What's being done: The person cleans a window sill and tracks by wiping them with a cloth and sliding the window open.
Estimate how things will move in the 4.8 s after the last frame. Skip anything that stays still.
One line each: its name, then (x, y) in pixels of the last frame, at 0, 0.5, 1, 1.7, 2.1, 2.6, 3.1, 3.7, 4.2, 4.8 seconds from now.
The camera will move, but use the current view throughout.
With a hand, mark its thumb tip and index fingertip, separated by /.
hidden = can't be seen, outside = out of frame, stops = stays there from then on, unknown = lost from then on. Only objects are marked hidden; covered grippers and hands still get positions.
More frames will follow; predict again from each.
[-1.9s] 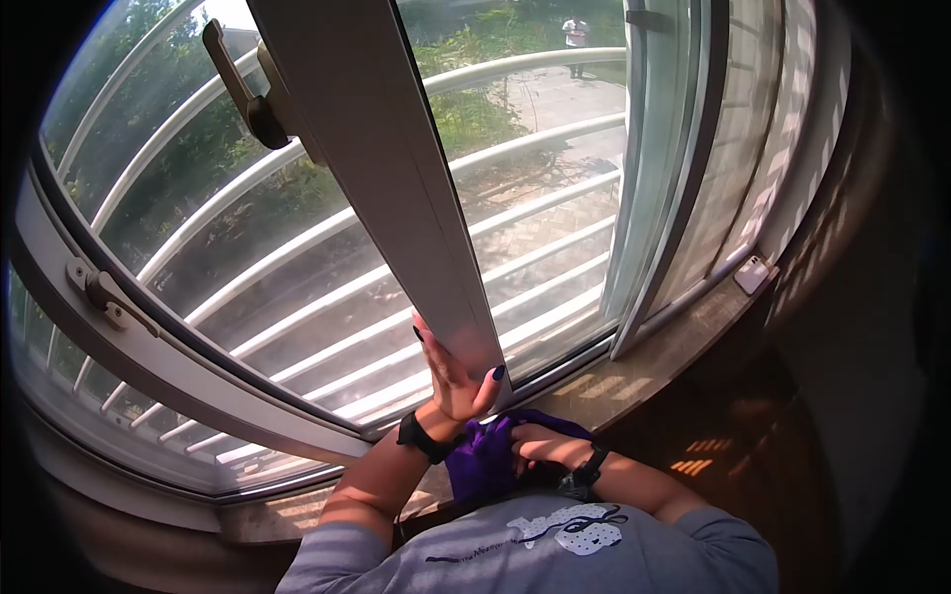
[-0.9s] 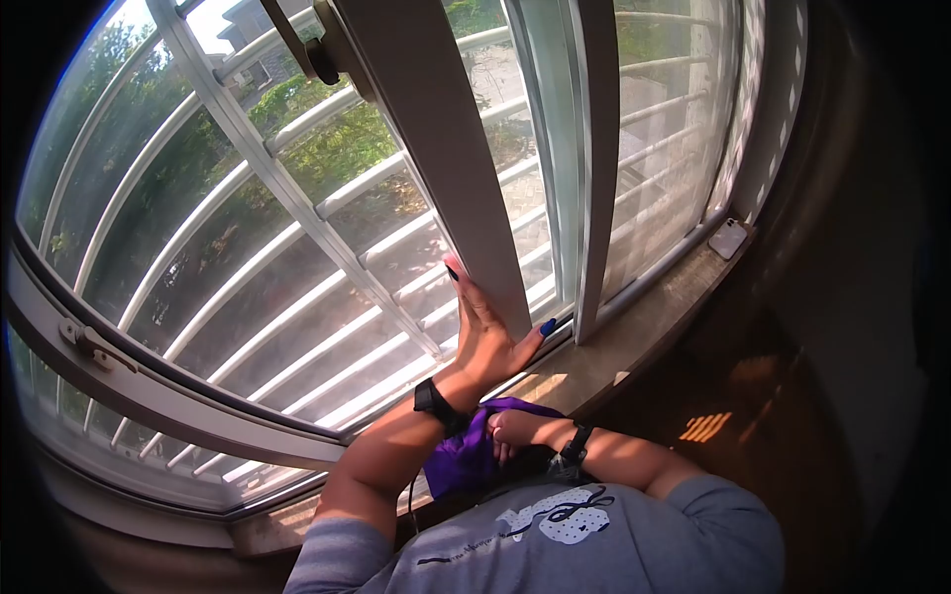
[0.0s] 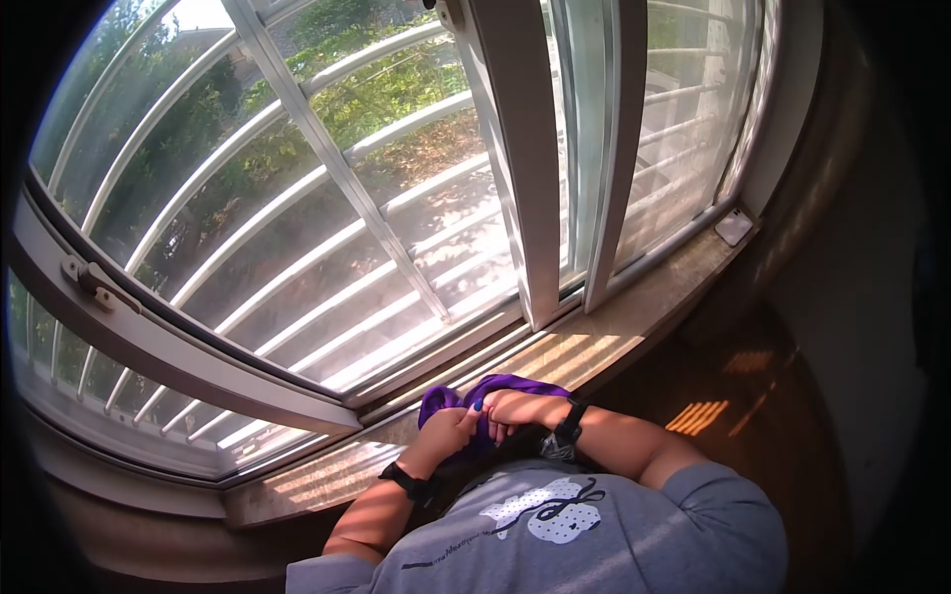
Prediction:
purple cloth: (475, 408) (384, 463) (345, 475) (413, 445) (394, 455) (355, 468) (374, 457) (384, 454) (385, 446) (427, 443)
left hand: (479, 409)/(472, 433) (383, 463)/(380, 487) (351, 480)/(357, 500) (421, 448)/(422, 460) (393, 462)/(398, 474) (355, 478)/(358, 483) (378, 464)/(376, 473) (387, 466)/(384, 471) (393, 459)/(391, 463) (436, 448)/(433, 455)
right hand: (491, 420)/(483, 426) (401, 467)/(399, 470) (357, 479)/(363, 488) (433, 438)/(435, 444) (403, 452)/(408, 462) (353, 469)/(364, 477) (384, 460)/(384, 462) (397, 456)/(396, 454) (389, 455)/(401, 455) (429, 453)/(443, 447)

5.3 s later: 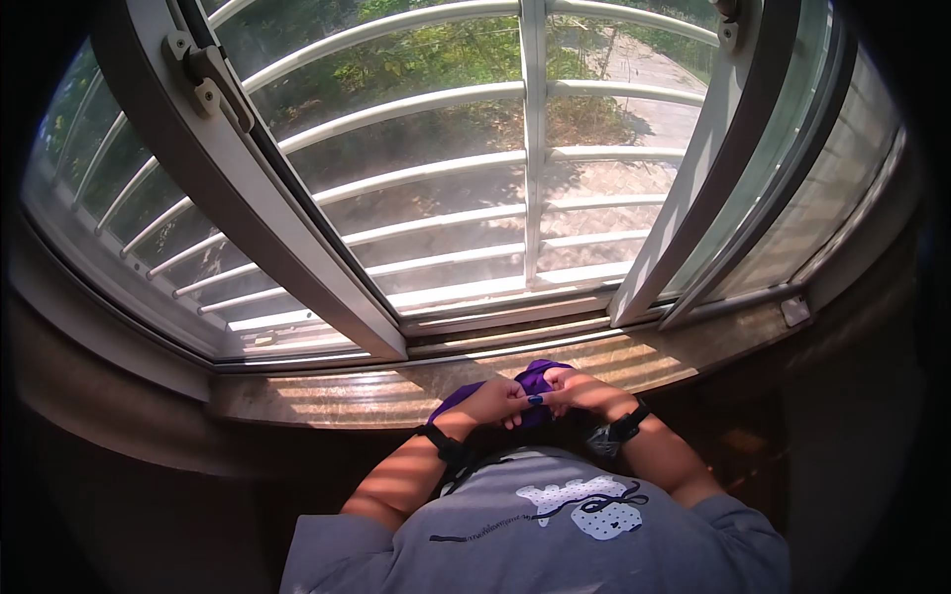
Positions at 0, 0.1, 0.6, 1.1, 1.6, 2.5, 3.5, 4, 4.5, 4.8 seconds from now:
purple cloth: (528, 391) (534, 388) (521, 380) (495, 384) (510, 386) (499, 385) (499, 380) stops
left hand: (533, 400)/(523, 409) (539, 397)/(527, 408) (526, 386)/(520, 396) (490, 365)/(482, 373) (514, 373)/(506, 380) (503, 386)/(496, 386) stops
right hand: (538, 400)/(548, 395) (544, 395)/(552, 392) (521, 386)/(527, 384) (486, 367)/(494, 363) (518, 374)/(523, 378) (500, 387)/(515, 386) stops

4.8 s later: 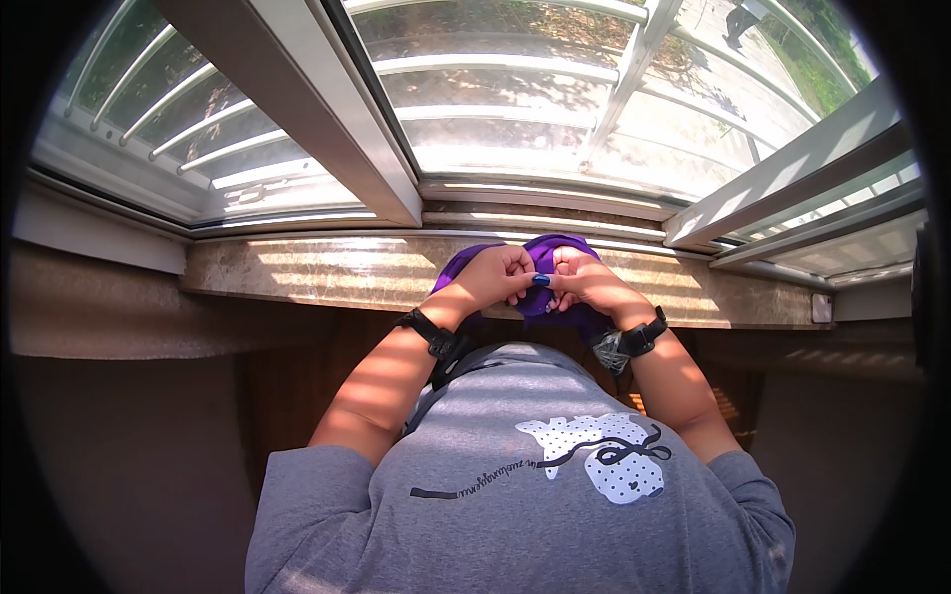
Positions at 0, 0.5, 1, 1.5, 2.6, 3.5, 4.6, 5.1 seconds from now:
purple cloth: (539, 269) (540, 269) (551, 273) (576, 242) (533, 226) (556, 221) (611, 227) (580, 242)
left hand: (538, 278)/(532, 279) (538, 280)/(532, 279) (553, 275)/(546, 273) (580, 293)/(592, 261) (488, 267)/(463, 219) (542, 277)/(524, 225) (613, 291)/(603, 236) (551, 289)/(531, 239)
right hand: (542, 278)/(554, 277) (545, 281)/(550, 279) (572, 273)/(569, 255) (622, 287)/(618, 259) (515, 272)/(516, 238) (572, 274)/(578, 241) (640, 275)/(652, 245) (592, 310)/(592, 272)

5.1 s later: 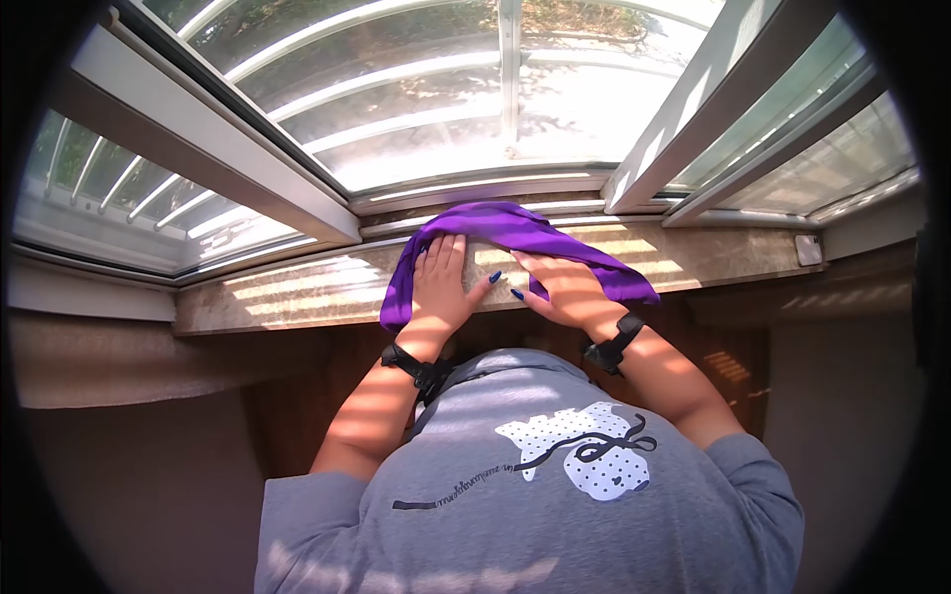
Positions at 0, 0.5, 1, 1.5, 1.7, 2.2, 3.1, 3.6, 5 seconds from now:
purple cloth: (505, 227) (488, 239) (475, 217) (471, 218) (466, 198) (491, 197) (512, 230) (535, 207) (534, 265)
left hand: (487, 279)/(459, 235) (444, 300)/(417, 259) (405, 247)/(401, 224) (362, 229)/(365, 206) (334, 208)/(328, 173) (314, 160)/(312, 128) (473, 209)/(463, 165) (490, 233)/(490, 205) (527, 299)/(538, 260)
right hand: (528, 292)/(522, 255) (522, 292)/(525, 261) (561, 243)/(574, 213) (590, 213)/(595, 208) (613, 182)/(621, 182) (684, 149)/(681, 119) (537, 192)/(529, 145) (576, 157)/(567, 122) (550, 232)/(537, 208)

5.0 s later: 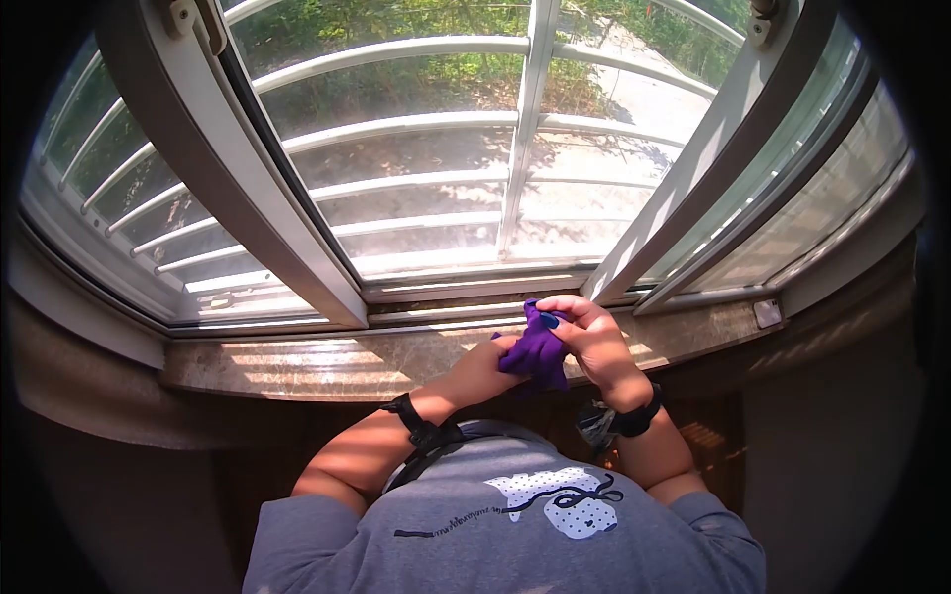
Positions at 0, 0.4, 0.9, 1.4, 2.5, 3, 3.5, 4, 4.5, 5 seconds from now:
purple cloth: (536, 350) (511, 343) (455, 338) (433, 332) (612, 329) (531, 338) (458, 345) (383, 357) (398, 350) (465, 341)
left hand: (528, 380)/(536, 347) (504, 366)/(504, 336) (477, 388)/(459, 381) (456, 375)/(429, 374) (633, 354)/(612, 359) (546, 349)/(529, 365) (470, 351)/(463, 367) (386, 355)/(380, 369) (411, 349)/(395, 365) (484, 344)/(462, 356)
right hand: (553, 323)/(542, 304) (548, 333)/(543, 323) (470, 366)/(469, 369) (456, 367)/(455, 376) (621, 348)/(619, 364) (540, 346)/(550, 359) (468, 344)/(475, 359) (386, 350)/(392, 364) (416, 346)/(418, 360) (487, 340)/(485, 354)

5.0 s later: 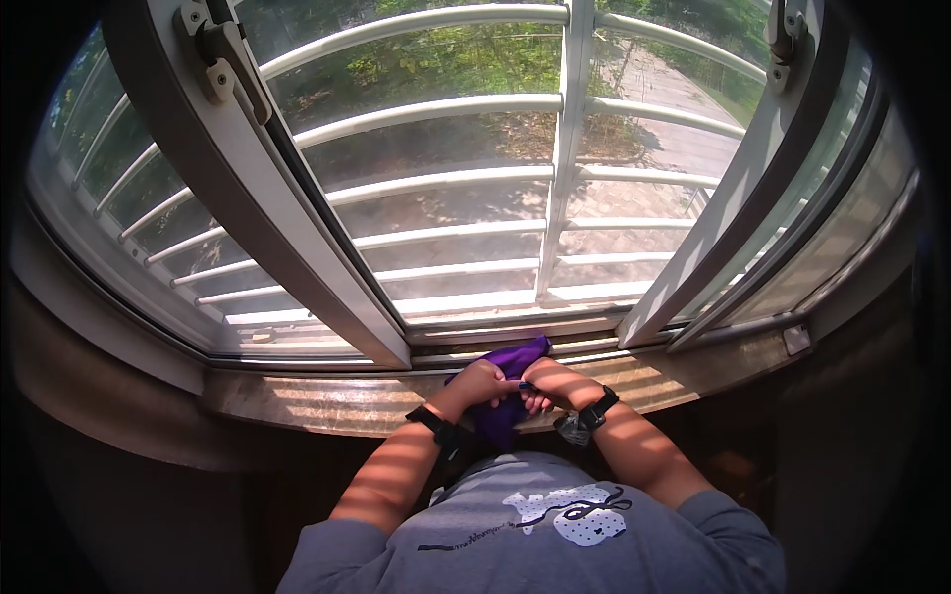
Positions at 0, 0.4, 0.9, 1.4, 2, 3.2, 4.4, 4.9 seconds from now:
purple cloth: (504, 383) (514, 383) (514, 382) (515, 383) (513, 383) (424, 397) (632, 384) (562, 386)
left hand: (521, 386)/(501, 397) (521, 391)/(504, 397) (518, 395)/(502, 399) (520, 398)/(502, 399) (520, 397)/(503, 399) (425, 407)/(420, 417) (643, 375)/(636, 393) (561, 371)/(559, 398)
right hand: (525, 381)/(523, 395) (538, 395)/(529, 391) (533, 401)/(529, 394) (535, 401)/(529, 394) (533, 398)/(528, 393) (433, 405)/(439, 410) (643, 372)/(641, 392) (572, 363)/(578, 388)

